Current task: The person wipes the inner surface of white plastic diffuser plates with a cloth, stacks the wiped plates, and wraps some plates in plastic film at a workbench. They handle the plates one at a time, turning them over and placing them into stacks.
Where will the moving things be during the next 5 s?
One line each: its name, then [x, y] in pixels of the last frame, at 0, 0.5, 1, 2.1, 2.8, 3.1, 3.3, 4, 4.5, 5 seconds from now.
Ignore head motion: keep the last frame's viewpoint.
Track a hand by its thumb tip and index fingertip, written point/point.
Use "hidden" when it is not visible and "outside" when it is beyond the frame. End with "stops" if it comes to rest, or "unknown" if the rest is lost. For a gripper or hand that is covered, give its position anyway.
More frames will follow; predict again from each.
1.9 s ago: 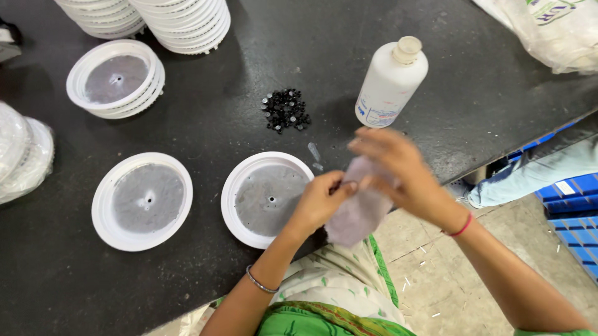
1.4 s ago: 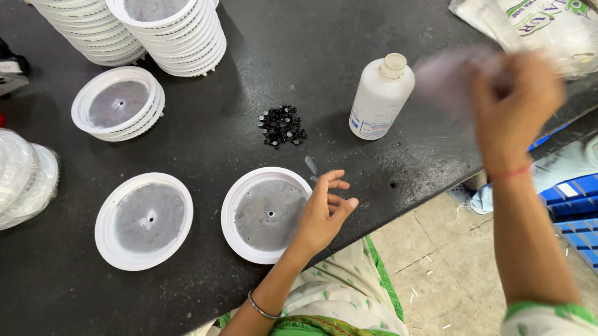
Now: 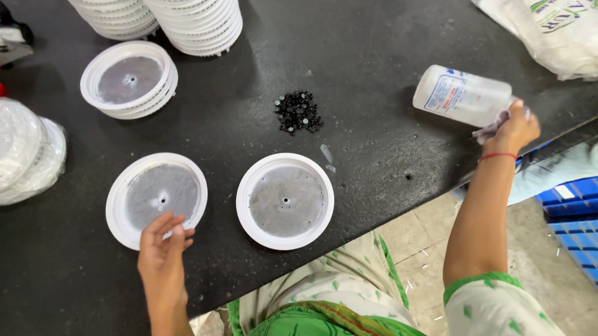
pale lilac cloth: [491, 129] hidden hidden [348, 175] [343, 164] [354, 207] [344, 164] [366, 217] [387, 180] [331, 150]
white plastic bottle: [465, 97] [441, 96] [381, 95] stops
white diffuser plate with grey centre: [285, 201] [285, 201] [285, 201] [299, 193] [303, 194] [302, 197] [301, 197] [297, 186] [297, 186] [305, 185]
left hand: [182, 226]/[173, 213] [245, 179]/[236, 166] [248, 179]/[234, 164] [324, 196]/[318, 182] [322, 202]/[318, 182] [320, 205]/[317, 184] [318, 205]/[315, 183] [247, 186]/[236, 168] [228, 206]/[227, 194] [334, 198]/[327, 186]

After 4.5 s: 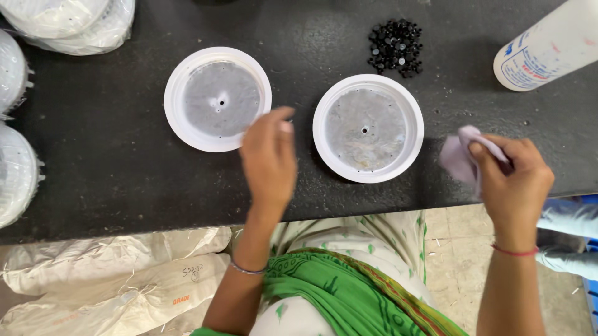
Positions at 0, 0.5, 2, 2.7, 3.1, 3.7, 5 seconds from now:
pale lilac cloth: [464, 157] [411, 103] [497, 117] [441, 108] [442, 106] [447, 104] [451, 100]
white diffuser plate with grey centre: [367, 129] [369, 132] [362, 128] [353, 133] [356, 133] [340, 88] outside
left hand: [288, 126]/[289, 114] [395, 157]/[391, 141] [277, 132]/[281, 124] [304, 126]/[302, 133] [310, 128]/[304, 134] [285, 96]/[282, 102] outside
right hand: [471, 148]/[479, 142] [411, 107]/[412, 95] [511, 142]/[494, 126] [459, 107]/[462, 98] [462, 104]/[463, 95] [463, 101]/[467, 91] [467, 100]/[471, 94]

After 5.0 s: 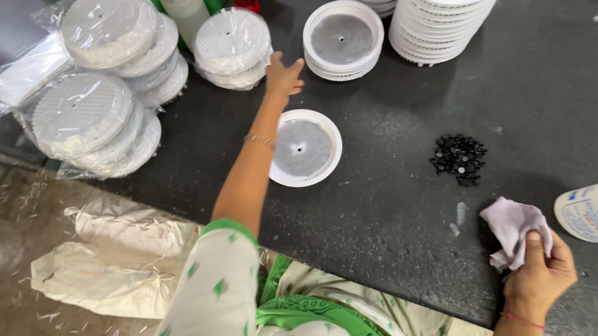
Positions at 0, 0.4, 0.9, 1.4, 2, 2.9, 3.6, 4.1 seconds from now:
pale lilac cloth: [514, 229] [522, 233] [524, 251] [441, 257] [403, 164] [364, 215] [424, 244] [479, 211]
white diffuser plate with grey centre: [301, 148] [301, 151] [399, 207] [404, 210] [403, 212] [403, 205] [403, 205] [399, 200]
left hand: [302, 57]/[279, 50] [272, 150]/[263, 136] [355, 205]/[344, 178] [413, 237]/[418, 217] [423, 245]/[425, 225] [416, 323]/[427, 308] [332, 223]/[338, 211] [346, 215]/[352, 207]
right hand: [532, 236]/[537, 232] [539, 242]/[545, 234] [547, 255]/[551, 247] [438, 273]/[436, 254] [411, 180]/[401, 171] [381, 243]/[365, 231] [449, 278]/[425, 263] [492, 229]/[482, 216]

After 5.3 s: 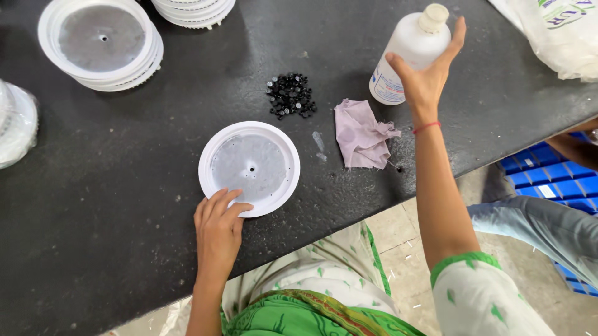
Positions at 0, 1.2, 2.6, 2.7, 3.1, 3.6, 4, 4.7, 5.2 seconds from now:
white plastic bottle: [409, 58] [359, 79] stops
white diffuser plate with grey centre: [249, 169] [235, 181] [248, 174] [247, 174] [248, 174] [247, 174] [247, 173] [250, 184] [178, 136]
small black plug: hidden hidden [281, 128] [256, 155] [242, 170] [246, 168] [247, 168] [217, 149] [193, 133]
left hand: [238, 218]/[248, 207] [190, 197]/[197, 188] [209, 192]/[209, 181] [209, 192]/[209, 180] [211, 190]/[212, 179] [210, 190]/[211, 178] [210, 191]/[211, 179] [211, 202]/[211, 189] [167, 166]/[163, 157]
right hand: [394, 60]/[465, 21] [313, 116]/[314, 112] [287, 126]/[287, 120] [264, 152]/[261, 146] [250, 170]/[246, 167] [257, 163]/[247, 160] [246, 164]/[222, 123] [255, 179]/[216, 139] [249, 112]/[251, 92]

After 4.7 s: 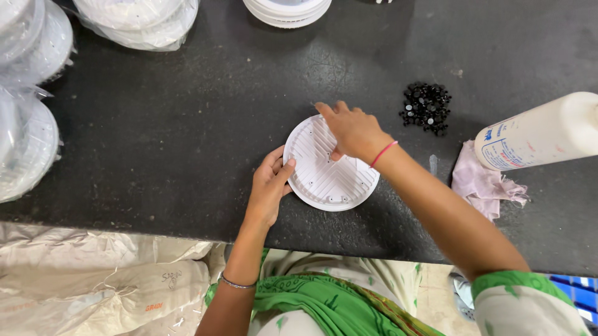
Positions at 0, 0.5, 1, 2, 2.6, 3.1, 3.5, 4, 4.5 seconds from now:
white diffuser plate with grey centre: [331, 163] [301, 89] outside outside outside outside stops
white plates wrapped in clear plastic: [133, 14] [133, 14] [133, 14] [133, 14] [133, 14] [133, 14] [133, 14] outside outside
small black plug: [326, 117] [315, 93] hidden hidden hidden hidden hidden hidden hidden
left hand: [290, 162]/[291, 149] [277, 111]/[276, 100] outside [269, 3]/outside outside outside outside [157, 12]/outside outside
right hand: [337, 161]/[321, 105] [369, 96]/[379, 77] [346, 102]/[346, 97] [336, 103]/[335, 100] [335, 105]/[334, 101] [337, 104]/[336, 100] [339, 103]/[339, 99] stops

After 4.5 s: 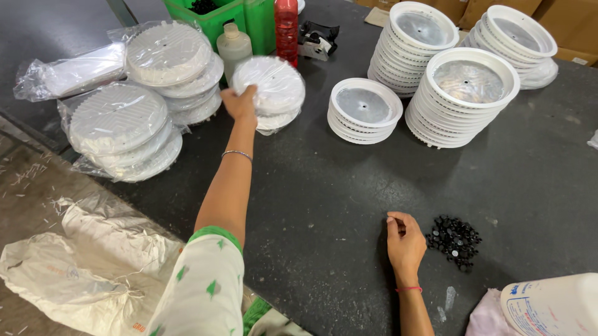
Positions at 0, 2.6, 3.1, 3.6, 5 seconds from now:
white plates wrapped in clear plastic: [268, 85] hidden hidden [346, 248] [349, 272]

